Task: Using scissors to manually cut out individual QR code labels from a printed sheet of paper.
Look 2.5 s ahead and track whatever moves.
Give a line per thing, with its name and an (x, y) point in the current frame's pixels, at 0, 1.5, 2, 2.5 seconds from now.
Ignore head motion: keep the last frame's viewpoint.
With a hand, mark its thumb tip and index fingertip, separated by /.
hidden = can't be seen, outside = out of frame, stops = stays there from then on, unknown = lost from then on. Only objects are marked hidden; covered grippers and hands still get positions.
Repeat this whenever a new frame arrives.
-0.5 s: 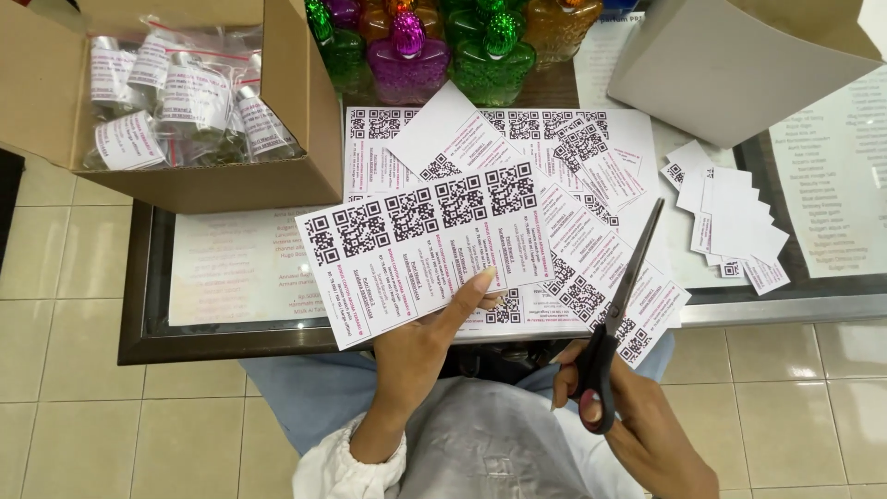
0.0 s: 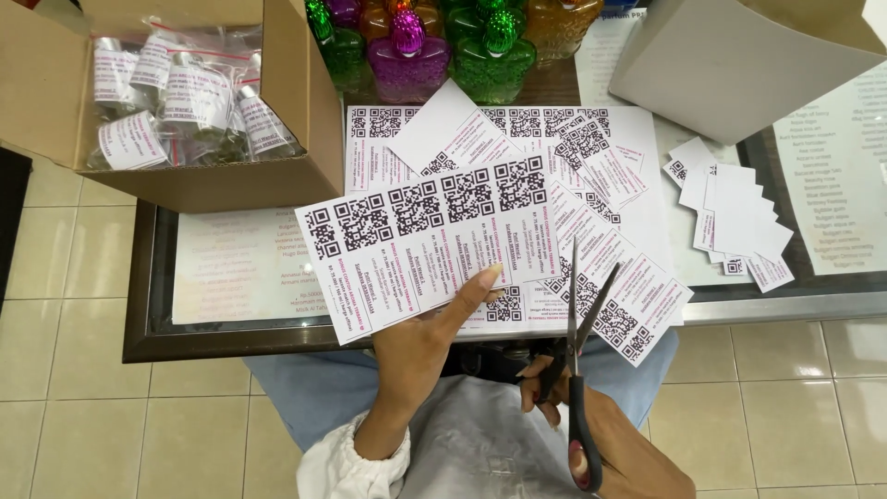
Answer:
black-handled scissors: (574, 352) (556, 354) stops
paper strip of QR code labels: (430, 248) (485, 277) stops
left hand: (490, 292)/(478, 266) (537, 310)/(515, 267) stops
right hand: (570, 440)/(518, 393) (553, 440)/(518, 360) (555, 442)/(515, 358) (556, 440)/(518, 373)

